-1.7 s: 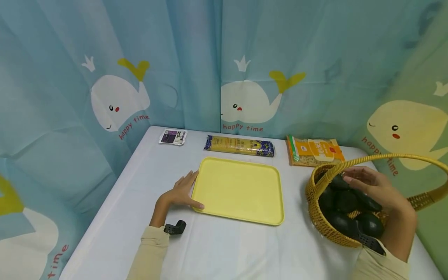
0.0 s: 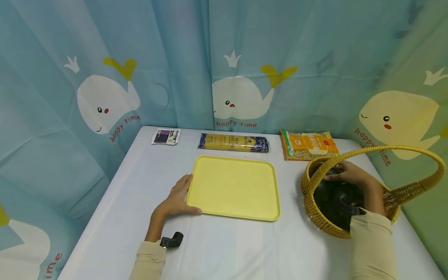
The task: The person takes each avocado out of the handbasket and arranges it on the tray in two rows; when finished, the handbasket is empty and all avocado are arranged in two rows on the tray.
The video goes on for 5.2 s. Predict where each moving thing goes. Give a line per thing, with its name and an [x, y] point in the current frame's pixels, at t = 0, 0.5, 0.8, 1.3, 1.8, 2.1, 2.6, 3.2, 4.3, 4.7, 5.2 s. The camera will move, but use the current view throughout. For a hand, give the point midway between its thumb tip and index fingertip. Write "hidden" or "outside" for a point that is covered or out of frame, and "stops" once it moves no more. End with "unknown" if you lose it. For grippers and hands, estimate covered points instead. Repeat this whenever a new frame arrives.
dark green avocado: [335, 171] [336, 171] [336, 170] [337, 171] [341, 169] [345, 170] [355, 168] [365, 170] [375, 183] [383, 185] [359, 176]
right hand: [334, 171] [333, 171] [333, 169] [335, 167] [343, 165] [349, 166] [360, 164] [370, 165] [385, 177] [406, 173] [378, 167]

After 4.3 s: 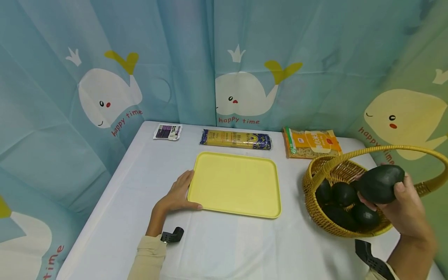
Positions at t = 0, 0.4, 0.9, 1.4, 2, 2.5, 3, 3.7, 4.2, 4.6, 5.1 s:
dark green avocado: [381, 184] [389, 187] [365, 177] [321, 161] [274, 153] [260, 158] [246, 163] [221, 163] [208, 161] stops
right hand: [390, 177] [412, 175] [384, 168] [332, 157] [284, 148] [269, 154] [254, 158] [229, 159] [217, 157] stops

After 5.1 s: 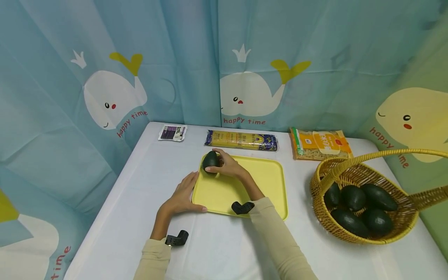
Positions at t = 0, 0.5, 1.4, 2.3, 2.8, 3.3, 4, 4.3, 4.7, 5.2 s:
right hand: [218, 158] [216, 158] [219, 160] [216, 159] [216, 159] [217, 159] [224, 151] [231, 145] [250, 144] [278, 166]

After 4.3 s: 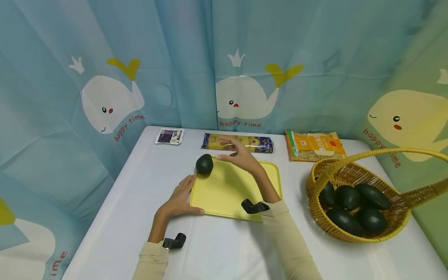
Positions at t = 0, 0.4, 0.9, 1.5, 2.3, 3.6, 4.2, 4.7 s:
right hand: [227, 147] [245, 146] [273, 166] [334, 191] [348, 178] [331, 179] [327, 183] [327, 181]

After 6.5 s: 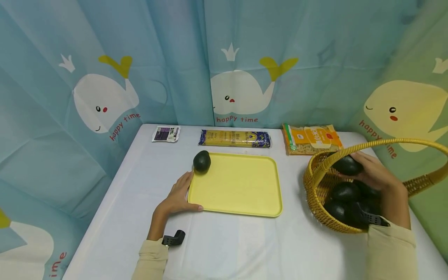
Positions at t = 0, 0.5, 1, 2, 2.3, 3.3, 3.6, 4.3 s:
dark green avocado: hidden [355, 162] [362, 165] [368, 171] [366, 178] [335, 180] [312, 174] [276, 166]

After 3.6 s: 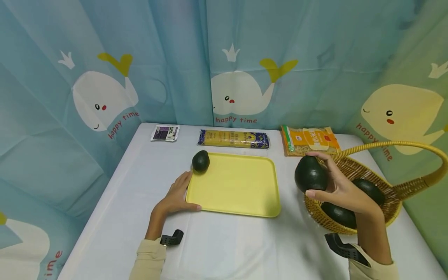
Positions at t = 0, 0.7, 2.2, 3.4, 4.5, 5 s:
dark green avocado: [311, 175] [275, 167] [237, 163] [236, 163] [240, 165] [236, 163]
right hand: [317, 173] [280, 163] [242, 159] stops

